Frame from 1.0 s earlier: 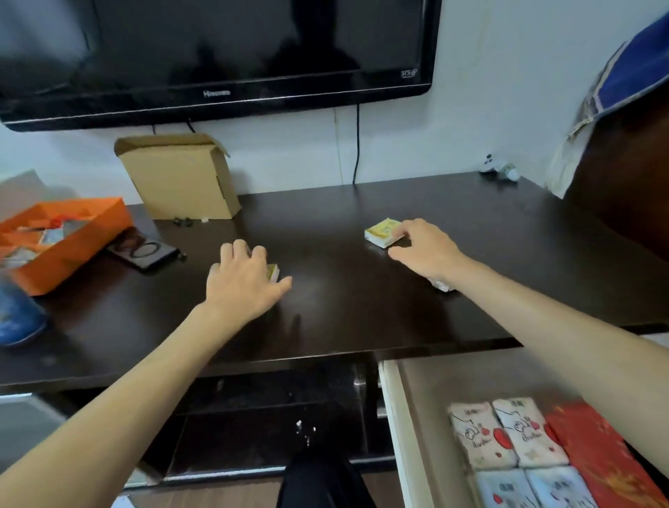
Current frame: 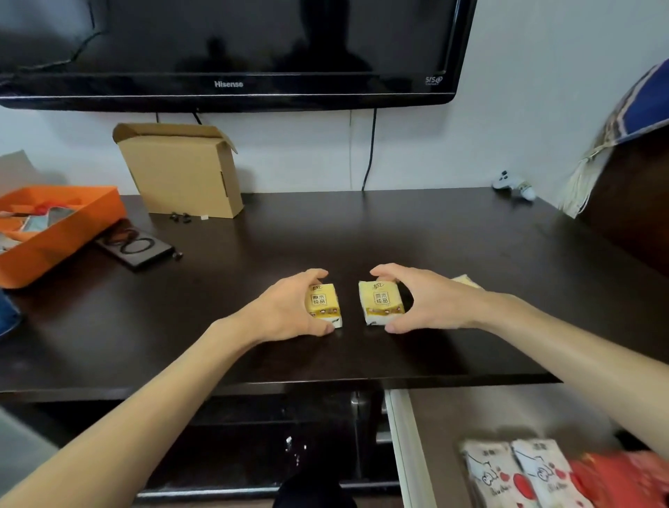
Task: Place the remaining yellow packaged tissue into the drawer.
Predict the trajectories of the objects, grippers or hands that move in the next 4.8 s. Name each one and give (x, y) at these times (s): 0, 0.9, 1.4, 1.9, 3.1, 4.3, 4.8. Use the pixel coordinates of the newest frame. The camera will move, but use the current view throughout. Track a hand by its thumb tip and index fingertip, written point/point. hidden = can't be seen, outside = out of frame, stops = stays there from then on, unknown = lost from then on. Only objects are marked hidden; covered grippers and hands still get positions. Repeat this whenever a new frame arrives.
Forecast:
yellow tissue pack: (324, 304) outside outside outside outside stops
yellow tissue pack: (380, 301) hidden hidden outside outside stops
left hand: (334, 331)/(328, 270) outside outside outside (533, 495)/(519, 452) unknown

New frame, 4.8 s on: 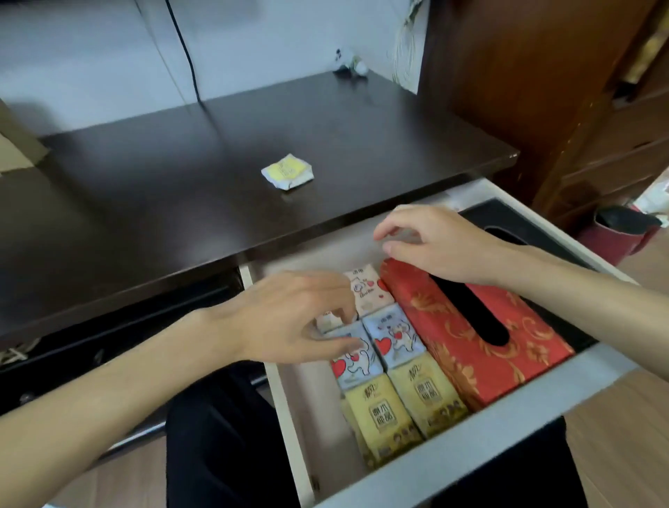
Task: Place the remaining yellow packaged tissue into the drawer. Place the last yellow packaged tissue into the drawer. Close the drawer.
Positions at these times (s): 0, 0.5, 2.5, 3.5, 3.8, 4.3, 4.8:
drawer with silver front edge: (434, 337) (434, 337) (450, 333) (412, 276) (397, 255) (396, 254) (377, 243)
left hand: (361, 341)/(341, 324) (291, 177)/(268, 169) outside/(389, 458) (329, 359)/(320, 324) (306, 329)/(293, 298) (279, 366)/(251, 339) (282, 312)/(246, 286)
right hand: (386, 240)/(374, 239) (315, 163)/(301, 163) (470, 397)/(451, 389) (439, 302)/(436, 269) (426, 271)/(424, 245) (489, 239)/(521, 225) (458, 225)/(492, 202)

